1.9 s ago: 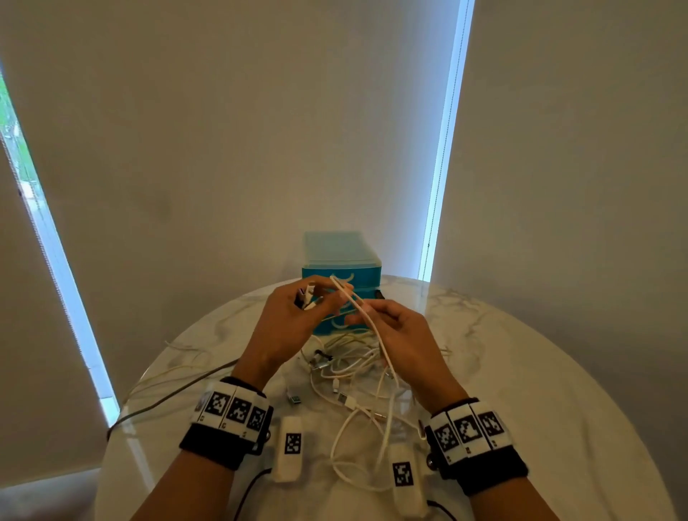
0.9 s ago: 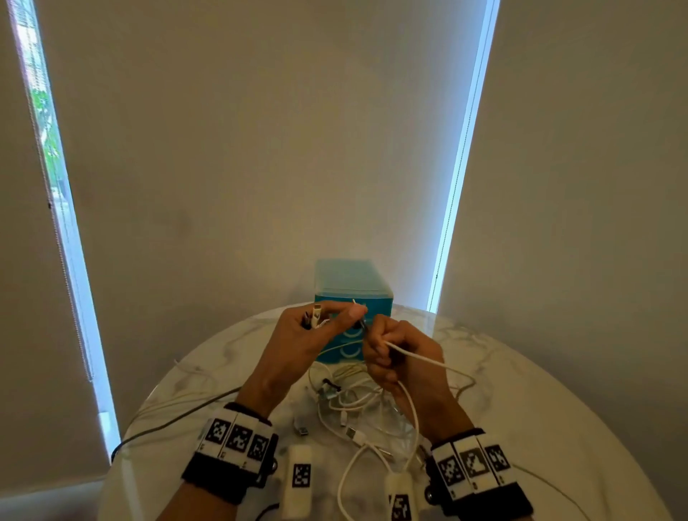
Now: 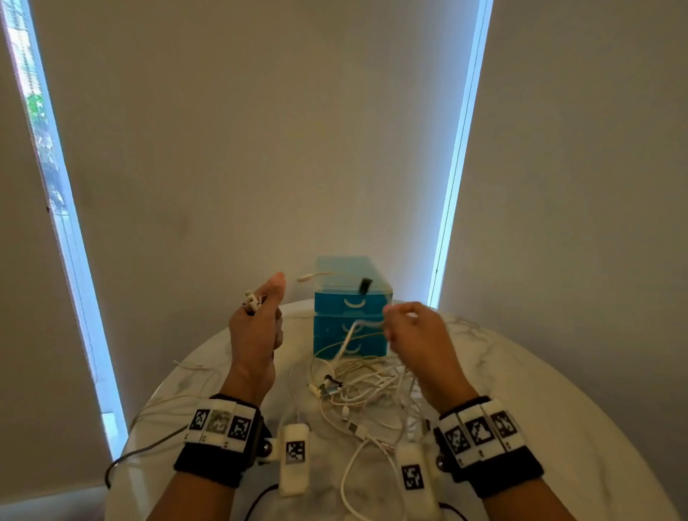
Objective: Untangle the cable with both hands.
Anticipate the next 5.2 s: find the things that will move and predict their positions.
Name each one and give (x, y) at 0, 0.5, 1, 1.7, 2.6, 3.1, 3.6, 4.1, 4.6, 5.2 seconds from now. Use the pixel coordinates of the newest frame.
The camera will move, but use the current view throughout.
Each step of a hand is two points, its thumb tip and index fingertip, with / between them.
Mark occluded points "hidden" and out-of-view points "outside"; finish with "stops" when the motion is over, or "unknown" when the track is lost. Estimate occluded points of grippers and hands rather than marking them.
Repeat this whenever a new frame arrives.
bunch of cables with plug ends: (253, 303) (261, 297) (288, 310) (252, 308) (242, 302) (301, 321) (321, 336) (325, 336) (266, 303) (236, 296)
thin white cable with black strap: (378, 320) (476, 260) (327, 321) (330, 288) (278, 343) (308, 360) (332, 343) (336, 346) (285, 373) (283, 352)
left hand: (278, 280)/(286, 285) (239, 265)/(275, 283) (307, 284)/(321, 304) (270, 285)/(276, 306) (217, 282)/(247, 291) (292, 293)/(322, 316) (321, 307)/(334, 339) (328, 306)/(335, 341) (290, 280)/(293, 316) (260, 268)/(268, 307)
right hand: (391, 309)/(386, 314) (491, 264)/(485, 255) (335, 323)/(335, 309) (376, 317)/(374, 310) (283, 349)/(277, 338) (319, 355)/(318, 356) (337, 346)/(345, 335) (355, 339)/(351, 329) (344, 401)/(344, 392) (272, 375)/(303, 392)

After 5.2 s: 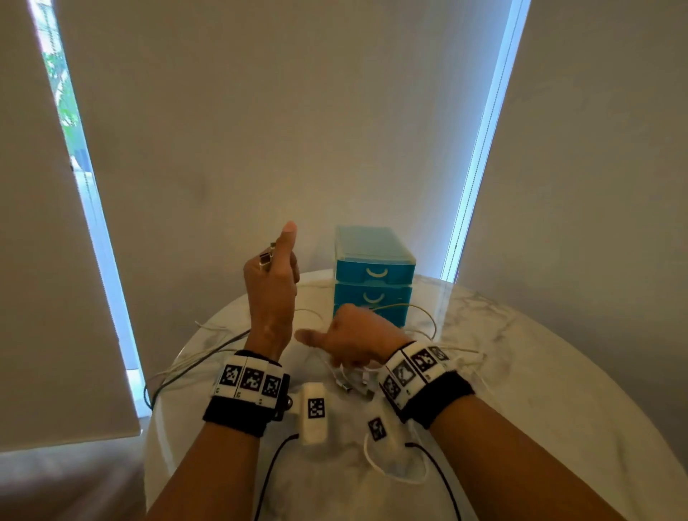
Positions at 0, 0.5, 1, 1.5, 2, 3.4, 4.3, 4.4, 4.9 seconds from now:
bunch of cables with plug ends: (267, 257) (221, 253) (264, 266) (278, 261) (311, 271) (291, 263) (328, 285) (332, 287) (295, 266)
thin white cable with black strap: (310, 314) (319, 232) (322, 171) (248, 250) (361, 207) (189, 342) hidden hidden hidden
thick white USB cable: (389, 467) (389, 467) (389, 467) (389, 467) (389, 467) (389, 467) (366, 330) (363, 338) (326, 309)
left hand: (290, 230)/(298, 268) (240, 220)/(259, 261) (277, 245)/(294, 277) (295, 245)/(306, 271) (338, 253)/(338, 283) (312, 238)/(302, 277) (354, 258)/(350, 292) (365, 277)/(357, 296) (311, 249)/(323, 261)
right hand: (297, 336)/(327, 354) (342, 230)/(341, 231) (341, 179)/(331, 158) (339, 237)/(335, 252) (376, 195)/(366, 202) (352, 292)/(357, 296) (378, 304)/(370, 302) (372, 311)/(363, 308) (343, 351)/(339, 342)

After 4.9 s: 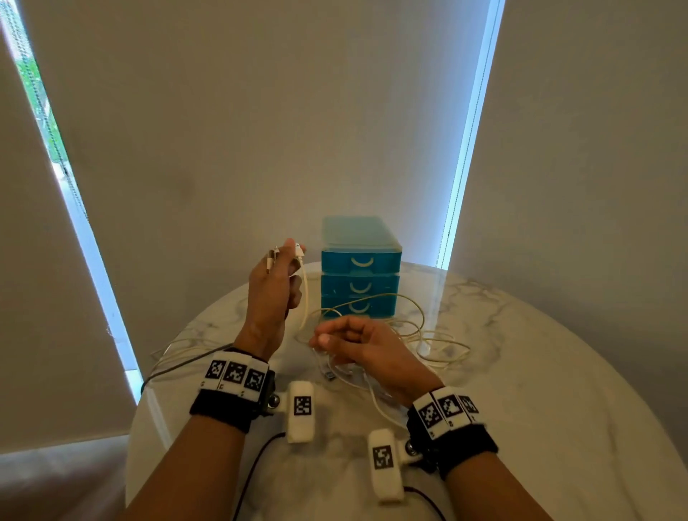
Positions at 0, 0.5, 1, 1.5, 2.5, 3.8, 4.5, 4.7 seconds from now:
bunch of cables with plug ends: (274, 259) (254, 259) (281, 264) (283, 265) (330, 286) (340, 292) (287, 266) (288, 266)
thick white USB cable: (305, 301) (315, 321) (348, 281) (347, 285) (365, 272) (389, 294) (335, 258) (337, 261)
tangle of white cables: (371, 349) (371, 349) (371, 349) (371, 349) (371, 349) (371, 349) (360, 331) (357, 340)
left hand: (289, 241)/(303, 252) (259, 232)/(280, 247) (325, 250)/(316, 262) (320, 249)/(320, 261) (369, 294)/(366, 294) (383, 302)/(380, 295) (323, 249)/(321, 251) (323, 249)/(322, 248)
right hand: (325, 342)/(322, 333) (343, 338)/(351, 325) (366, 311)/(376, 303) (349, 336)/(356, 319) (388, 292)/(384, 293) (395, 278)/(401, 274) (411, 279)/(400, 294) (377, 286)/(364, 312)

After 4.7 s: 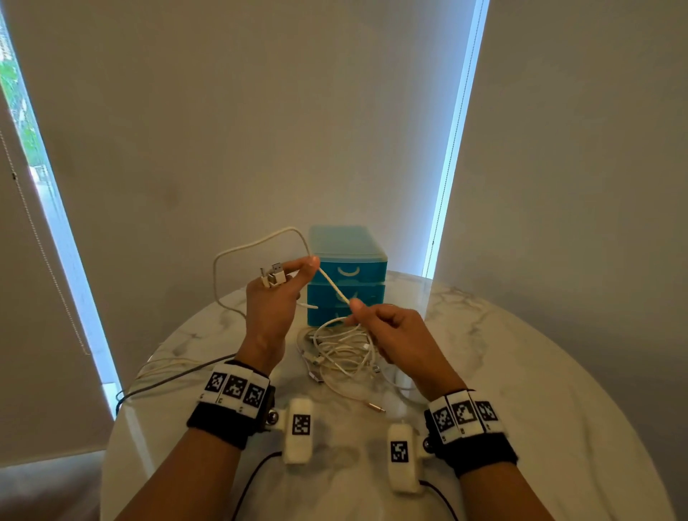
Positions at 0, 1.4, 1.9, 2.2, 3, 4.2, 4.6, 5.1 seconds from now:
bunch of cables with plug ends: (274, 276) (265, 276) (268, 276) (320, 305) (318, 301) (217, 270) (281, 284) (302, 300)
thick white USB cable: (323, 271) (321, 282) (334, 278) (356, 250) (350, 254) (141, 303) (162, 342) (175, 338)
tangle of white cables: (342, 349) (335, 338) (342, 329) (350, 346) (346, 348) (324, 349) stops
left hand: (309, 259)/(308, 258) (302, 256)/(301, 260) (305, 258)/(305, 263) (360, 317)/(359, 313) (352, 297)/(356, 314) (239, 248)/(244, 274) (309, 267)/(298, 300) (320, 294)/(308, 303)
right hand: (362, 295)/(349, 321) (352, 334)/(352, 327) (374, 297)/(374, 297) (396, 281)/(391, 283) (382, 286)/(389, 248) (324, 243)/(310, 244) (329, 280)/(325, 274) (312, 293)/(314, 287)

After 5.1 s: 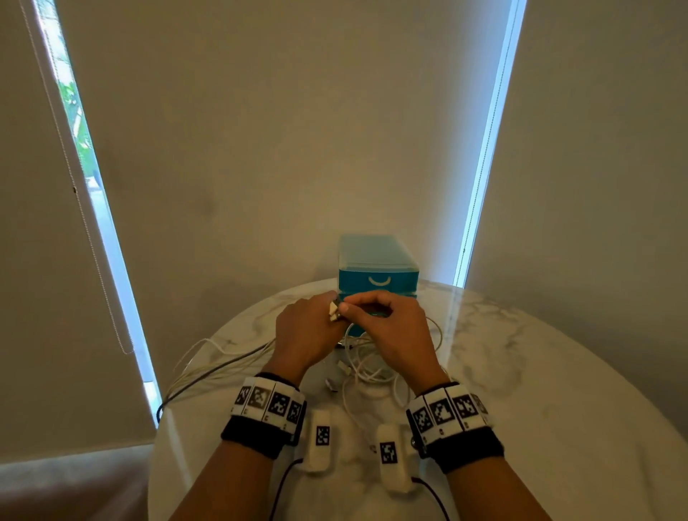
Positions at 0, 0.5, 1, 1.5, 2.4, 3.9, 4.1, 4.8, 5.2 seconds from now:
bunch of cables with plug ends: (335, 310) (329, 299) (328, 298) (337, 305) (317, 295) (316, 305) (336, 302) (293, 296) (287, 297)
white charging cable: (368, 360) (378, 334) (379, 284) (400, 302) (373, 312) (355, 327) (367, 326) (327, 336) (352, 320)
left hand: (353, 304)/(341, 313) (343, 281)/(330, 309) (349, 283)/(333, 319) (374, 299)/(374, 307) (341, 282)/(350, 291) (319, 286)/(330, 290) (332, 264)/(358, 293) (270, 262)/(299, 285) (257, 265)/(287, 285)
right hand: (346, 304)/(349, 298) (398, 339)/(393, 327) (407, 268)/(402, 266) (416, 304)/(417, 298) (375, 341)/(381, 352) (358, 332)/(358, 319) (366, 325)/(370, 327) (337, 359)/(332, 355) (386, 320)/(375, 329)

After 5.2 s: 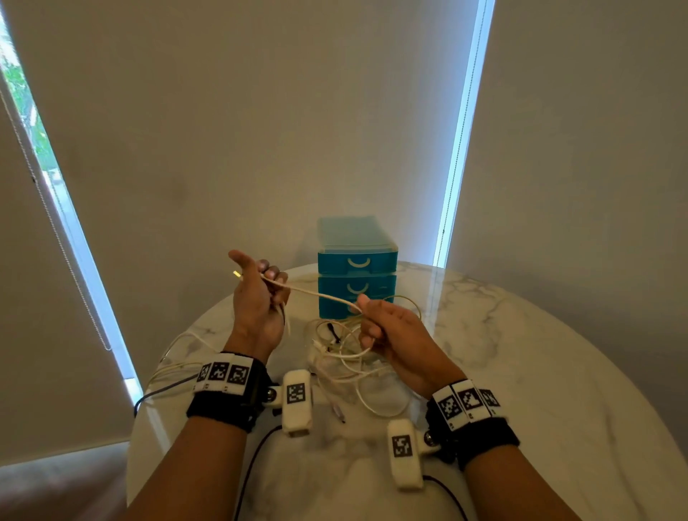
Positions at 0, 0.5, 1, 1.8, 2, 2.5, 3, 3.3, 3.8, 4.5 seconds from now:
bunch of cables with plug ends: (263, 281) (260, 273) (244, 271) (311, 282) (273, 275) (271, 273) (321, 290) (298, 277) (292, 283) (285, 275)
white charging cable: (323, 295) (327, 370) (366, 368) (375, 261) (355, 278) (380, 258) (383, 244) (333, 278) (331, 275) (358, 234)
tangle of white cables: (346, 352) (346, 352) (346, 352) (360, 336) (349, 343) (368, 341) (356, 348) (339, 342) (320, 350) (349, 345)
left hand: (231, 250)/(262, 269) (248, 237)/(273, 263) (239, 239)/(258, 264) (349, 270)/(352, 282) (304, 252)/(314, 260) (301, 254)/(308, 262) (359, 289)/(359, 287) (331, 265)/(330, 283) (312, 261)/(323, 260) (311, 261)/(324, 270)
right hand: (365, 299)/(354, 309) (371, 322)/(362, 320) (390, 315)/(389, 304) (434, 271)/(395, 274) (367, 316)/(365, 299) (456, 284)/(450, 290) (418, 274)/(406, 267) (362, 327)/(360, 324) (342, 314)/(334, 306) (440, 210)/(443, 205)

